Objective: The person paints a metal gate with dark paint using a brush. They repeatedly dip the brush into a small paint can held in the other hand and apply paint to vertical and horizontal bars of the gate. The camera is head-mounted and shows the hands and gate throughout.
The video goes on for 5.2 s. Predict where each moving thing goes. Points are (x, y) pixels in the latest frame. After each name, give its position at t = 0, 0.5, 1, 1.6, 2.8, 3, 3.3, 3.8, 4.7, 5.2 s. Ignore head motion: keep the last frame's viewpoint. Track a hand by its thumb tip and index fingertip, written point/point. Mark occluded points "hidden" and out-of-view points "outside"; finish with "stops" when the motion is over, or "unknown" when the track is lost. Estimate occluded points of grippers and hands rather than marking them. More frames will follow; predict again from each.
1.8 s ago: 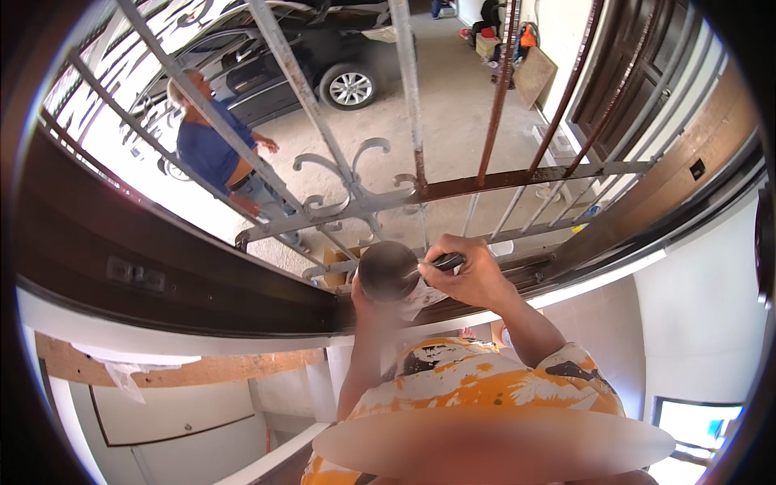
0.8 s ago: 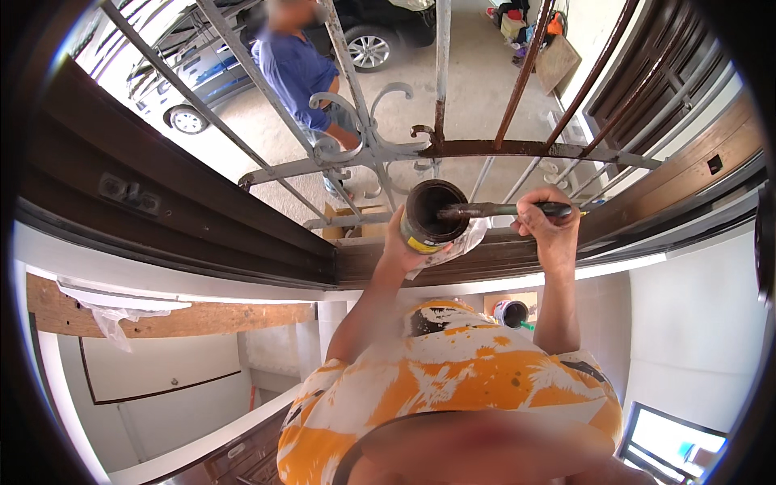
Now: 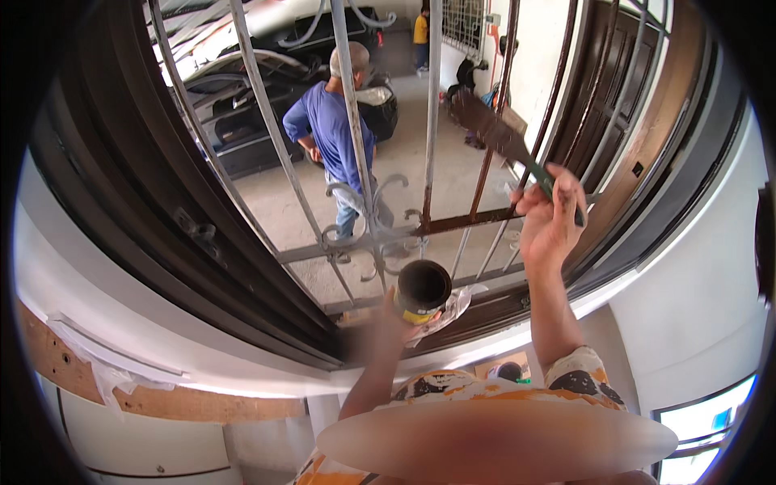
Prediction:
small paint can with yellow label: (422, 292) (418, 286) (415, 286) (413, 284) (389, 298) (388, 299) (388, 298) (380, 300) (385, 299) (390, 299)
paintbrush with dark green handle: (515, 149) (546, 12) (496, 100) outside (505, 2) (526, 13) outside (475, 33) (461, 183) (457, 194)
left hand: (390, 288)/(418, 280) (392, 286)/(422, 280) (391, 287)/(420, 280) (390, 286)/(418, 278) (366, 299)/(391, 291) (367, 300)/(390, 292) (362, 301)/(392, 289) (353, 302)/(388, 291) (358, 304)/(389, 290) (362, 304)/(391, 289)
right hand: (566, 182)/(546, 169) (577, 31)/(567, 18) (511, 95)/(505, 92) outside outside outside outside (517, 84)/(514, 82) (473, 190)/(467, 182) (465, 185)/(460, 176)

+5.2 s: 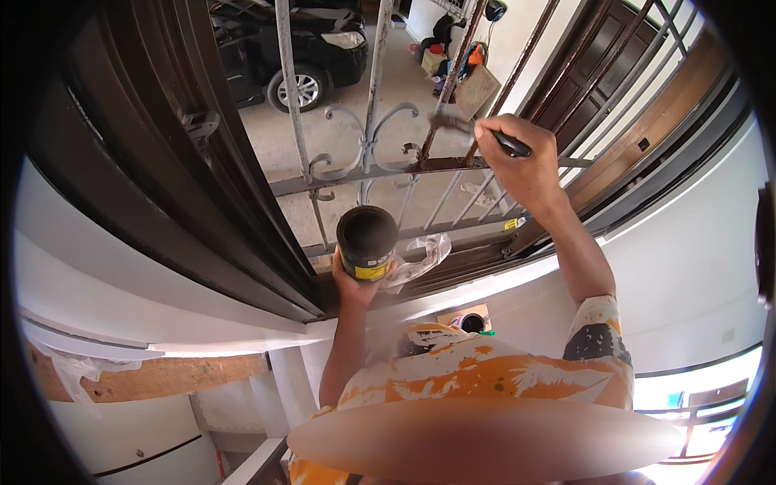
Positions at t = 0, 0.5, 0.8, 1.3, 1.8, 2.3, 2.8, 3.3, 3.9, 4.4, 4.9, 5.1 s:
small paint can with yellow label: (367, 242) (370, 242) (370, 242) (375, 241) (373, 240) (370, 240) (366, 239) (349, 243) stops
paintbrush with dark green handle: (478, 131) (459, 166) (490, 66) (464, 81) (468, 104) outside (439, 171) (503, 91) (549, 43) outside hidden outside
right hand: (487, 123)/(483, 113) (464, 177)/(466, 171) (479, 75)/(485, 72) (463, 88)/(472, 90) (480, 99)/(477, 100) outside (447, 194)/(440, 180) (517, 91)/(508, 87) (562, 30)/(547, 37) outside unknown

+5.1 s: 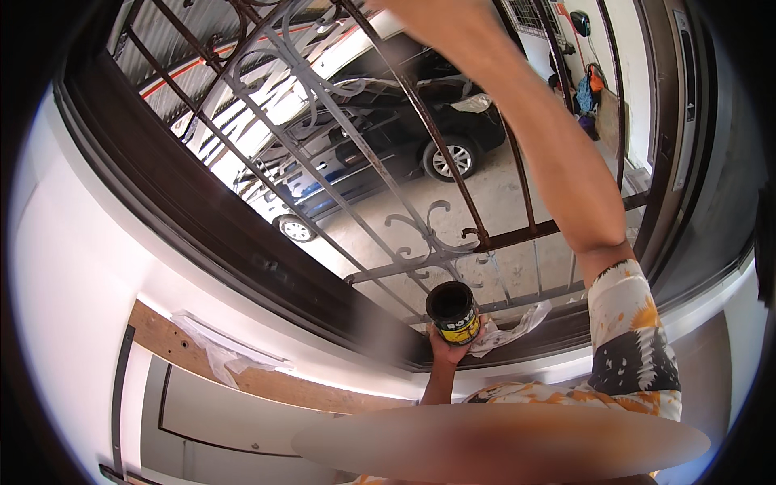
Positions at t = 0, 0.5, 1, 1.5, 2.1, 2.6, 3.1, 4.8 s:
small paint can with yellow label: (453, 312) (453, 314) (452, 316) (453, 316) (466, 315) (528, 296) (560, 338) (648, 403)
paintbrush with dark green handle: (388, 24) (469, 113) (520, 250) (501, 265) (532, 270) (573, 288) (609, 335) (657, 397)
left hand: (439, 314)/(466, 305) (438, 316)/(465, 306) (434, 314)/(463, 304) (436, 316)/(463, 304) (441, 309)/(467, 296) (499, 282)/(526, 276) (543, 309)/(569, 316) (584, 397)/(586, 409)
right hand: outside (480, 115)/(478, 115) (532, 252)/(530, 254) (502, 265)/(505, 261) (543, 262)/(545, 260) (617, 277)/(601, 276) (653, 342)/(640, 335) (631, 409)/(649, 406)

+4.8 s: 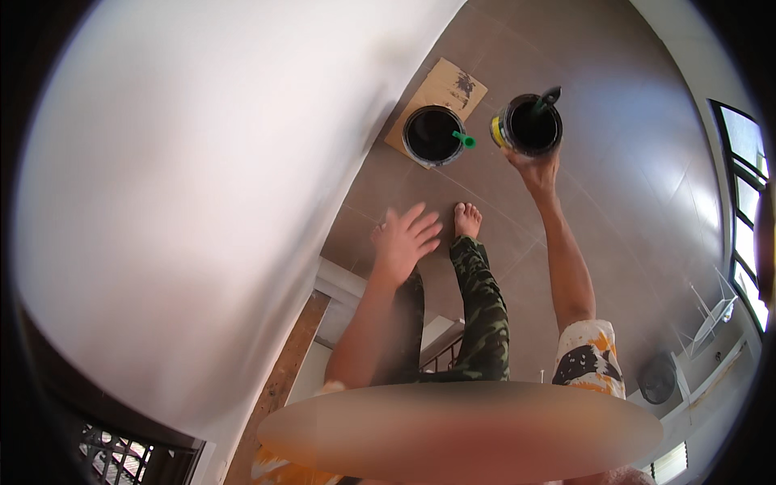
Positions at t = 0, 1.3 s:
small paint can with yellow label: (529, 126) (460, 93)
paintbrush with dark green handle: (541, 107) (466, 82)
left hand: (389, 217)/(420, 213) (395, 314)/(395, 302)
right hand: (503, 152)/(536, 124) (525, 240)/(526, 235)

